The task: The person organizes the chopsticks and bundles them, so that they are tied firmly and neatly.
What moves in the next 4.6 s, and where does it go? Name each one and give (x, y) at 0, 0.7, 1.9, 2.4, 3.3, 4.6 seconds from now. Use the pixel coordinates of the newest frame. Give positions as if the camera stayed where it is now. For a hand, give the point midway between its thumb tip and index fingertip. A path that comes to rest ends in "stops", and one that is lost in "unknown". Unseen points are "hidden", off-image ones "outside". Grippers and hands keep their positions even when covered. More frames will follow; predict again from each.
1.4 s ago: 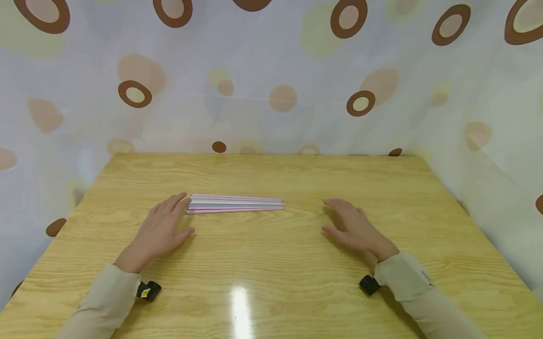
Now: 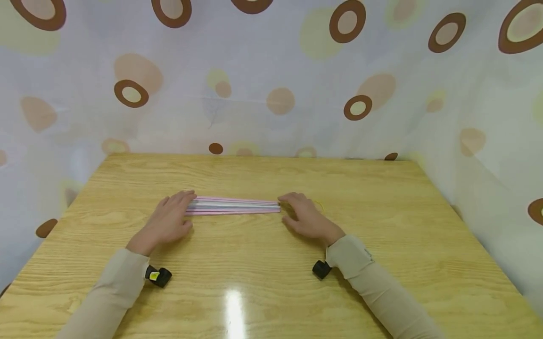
right hand: (287, 206) (276, 203) (277, 205) stops

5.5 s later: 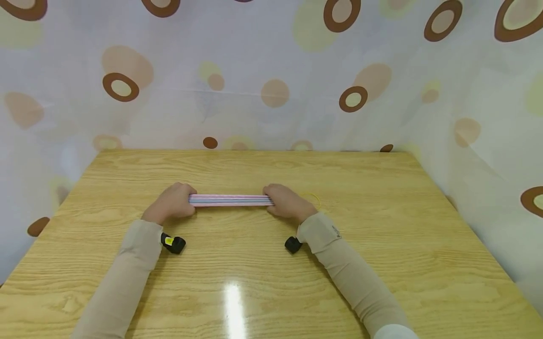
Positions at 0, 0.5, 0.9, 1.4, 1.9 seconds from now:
bundle of pastel chopsticks: (230, 200) (233, 199) (238, 196) (243, 190) (250, 187)
left hand: (201, 205) (211, 210) (218, 213) (223, 206) (230, 205)
right hand: (273, 202) (277, 200) (272, 194) (285, 177) (287, 173)

